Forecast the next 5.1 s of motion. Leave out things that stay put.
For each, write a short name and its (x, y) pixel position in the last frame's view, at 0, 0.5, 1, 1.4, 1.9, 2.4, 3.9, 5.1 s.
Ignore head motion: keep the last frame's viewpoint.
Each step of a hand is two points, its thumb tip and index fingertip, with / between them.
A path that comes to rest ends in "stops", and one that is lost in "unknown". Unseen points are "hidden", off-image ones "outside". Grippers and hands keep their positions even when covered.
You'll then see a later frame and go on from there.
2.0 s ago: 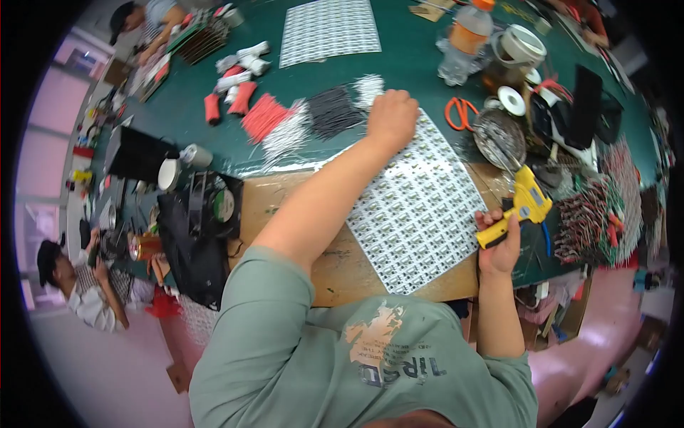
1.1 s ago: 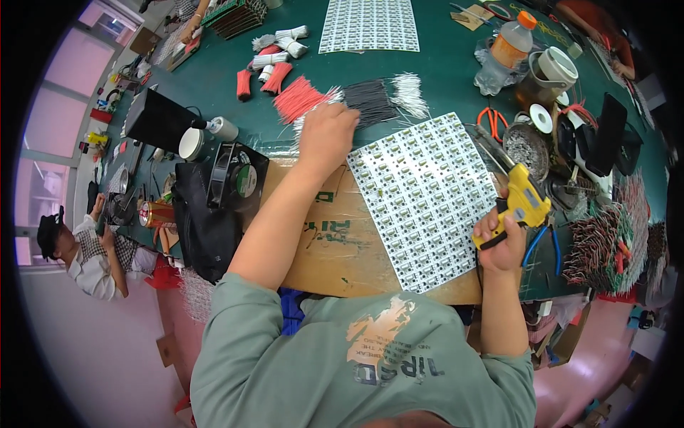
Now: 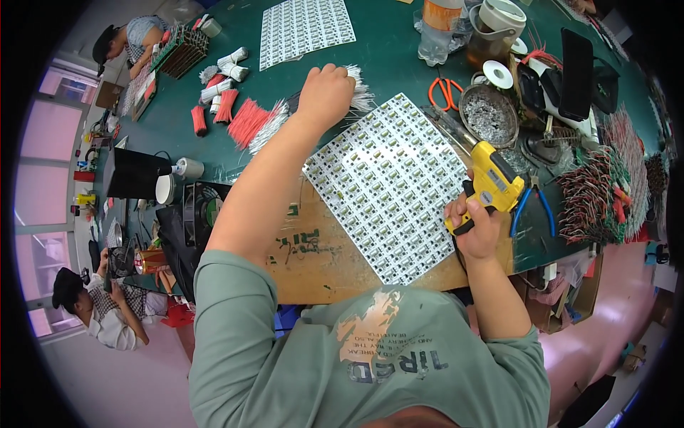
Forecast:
yellow soldering gun: (493, 178) (491, 176) (491, 175) (489, 174) (490, 175) (476, 175) (383, 185) (381, 189)
small bunch of white wires: hidden (347, 97) hidden hidden hidden (296, 165) (303, 171) (305, 173)
left hand: (345, 91)/(343, 92) (343, 97)/(337, 98) (302, 131)/(301, 133) (302, 131)/(301, 133) (307, 132)/(308, 133) (292, 169)/(293, 162) (297, 179)/(300, 170) (299, 179)/(301, 170)
right hand: (472, 201)/(468, 173) (469, 200)/(468, 171) (472, 200)/(466, 170) (469, 200)/(464, 170) (468, 200)/(463, 171) (459, 214)/(451, 178) (371, 219)/(375, 204) (372, 228)/(374, 220)

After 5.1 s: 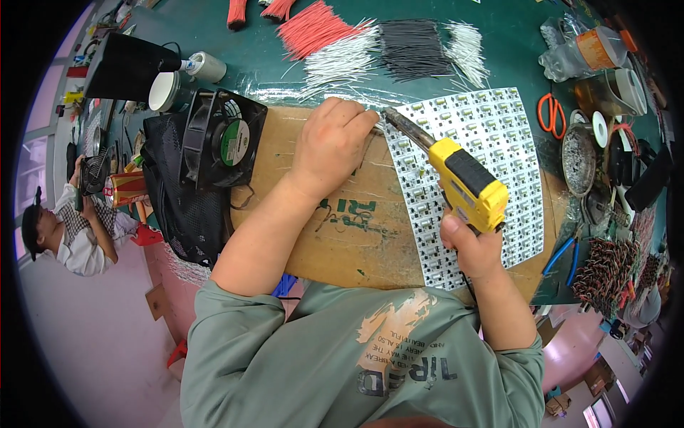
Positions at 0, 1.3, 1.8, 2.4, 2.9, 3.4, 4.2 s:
yellow soldering gun: (465, 183) (463, 190) (465, 191) (462, 192) (460, 192) (463, 189) (597, 247)
right hand: (441, 224)/(442, 212) (441, 230)/(443, 216) (440, 231)/(443, 220) (438, 231)/(444, 224) (437, 229)/(443, 211) (440, 229)/(444, 228) (570, 246)/(580, 228)

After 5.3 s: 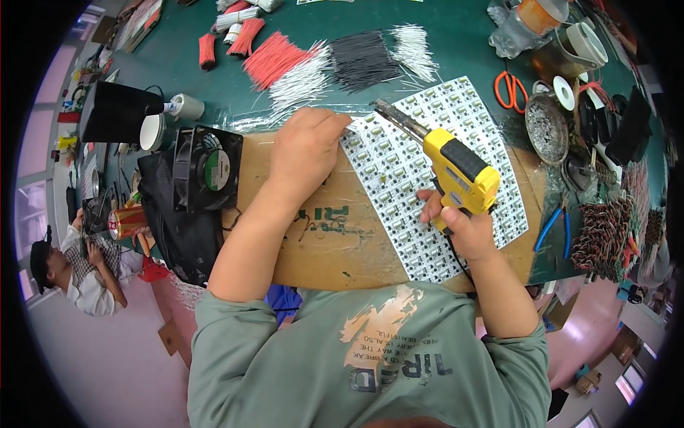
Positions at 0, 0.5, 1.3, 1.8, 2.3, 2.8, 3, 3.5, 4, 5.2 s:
yellow soldering gun: (458, 170) (445, 178) (435, 172) (432, 172) (439, 171) stops
right hand: (442, 212)/(434, 177) (430, 226)/(429, 209) (423, 214)/(424, 190) (421, 214)/(422, 190) (427, 214)/(425, 197) stops

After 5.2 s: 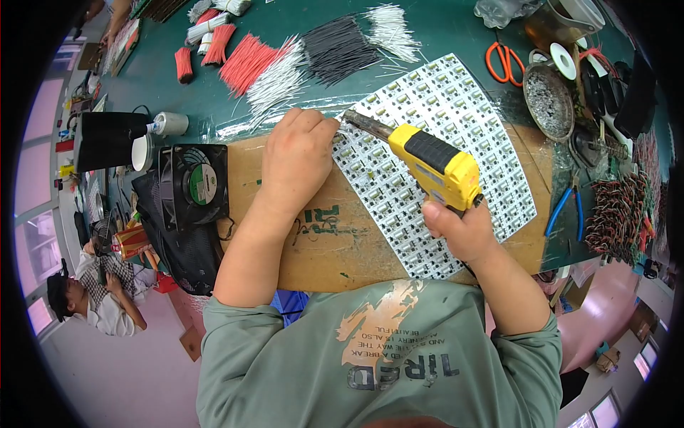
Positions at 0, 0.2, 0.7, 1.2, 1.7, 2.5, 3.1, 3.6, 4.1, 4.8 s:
yellow soldering gun: (432, 163) (443, 161) (447, 147) (457, 142) (463, 140) (453, 152) (453, 153) (447, 151) (441, 150) (449, 153)
small bunch of white wires: (338, 131) (338, 131) (383, 164) (414, 189) (416, 192) (352, 109) stops
left hand: (327, 133)/(334, 126) (324, 134)/(334, 125) (379, 170)/(385, 160) (406, 195)/(413, 185) (407, 200)/(414, 186) (345, 109)/(348, 102) stops
right hand: (422, 210)/(419, 194) (429, 208)/(425, 193) (416, 208)/(427, 184) (418, 192)/(428, 177) (422, 193)/(431, 183) (432, 202)/(435, 195) (434, 203)/(436, 188) (431, 198)/(432, 186) (428, 195)/(427, 173) (432, 199)/(434, 187)

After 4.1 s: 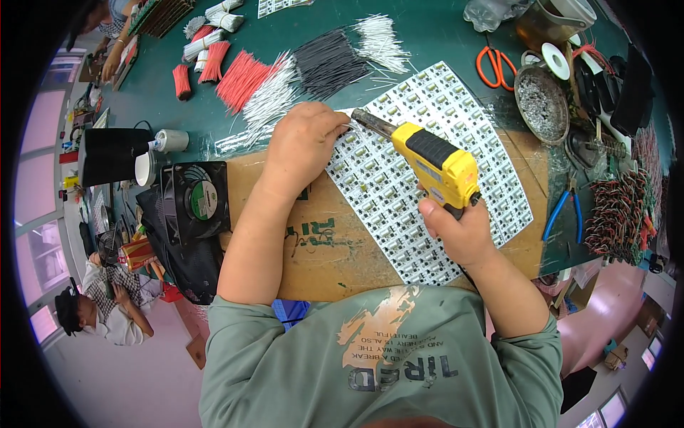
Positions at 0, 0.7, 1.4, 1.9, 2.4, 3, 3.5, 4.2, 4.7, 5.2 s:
yellow soldering gun: (433, 160) (441, 163) (446, 168) (440, 168) (439, 167) (438, 167) (445, 165) (477, 157) (455, 153) (455, 152)
left hand: (341, 129)/(343, 120) (340, 128)/(343, 120) (334, 135)/(344, 124) (336, 135)/(348, 124) (341, 135)/(348, 123) (341, 134)/(348, 124) (338, 135)/(346, 126) (352, 104)/(355, 97) unknown
right hand: (421, 206)/(420, 184) (425, 210)/(427, 198) (430, 214)/(431, 205) (427, 213)/(425, 196) unknown

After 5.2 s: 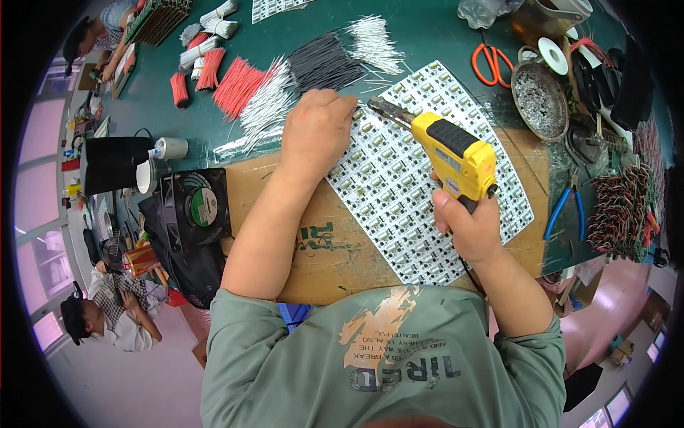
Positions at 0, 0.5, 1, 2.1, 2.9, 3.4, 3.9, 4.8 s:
yellow soldering gun: (452, 152) (451, 153) (453, 155) (456, 158) (470, 154) (486, 132) (473, 132) (458, 166)
small bunch of white wires: hidden hidden hidden hidden (387, 127) (415, 145) (425, 168) (366, 117)
left hand: (349, 108)/(353, 103) (348, 109)/(353, 105) (349, 109)/(352, 104) (359, 119)/(363, 113) (377, 131)/(381, 122) (404, 154)/(410, 144) (416, 172)/(416, 166) (355, 122)/(359, 115)
right hand: (436, 196)/(433, 176) (434, 196)/(431, 180) (435, 198)/(433, 184) (437, 201)/(435, 187) (436, 198)/(441, 179) (440, 175)/(452, 161) (435, 178)/(445, 156) (438, 213)/(441, 205)

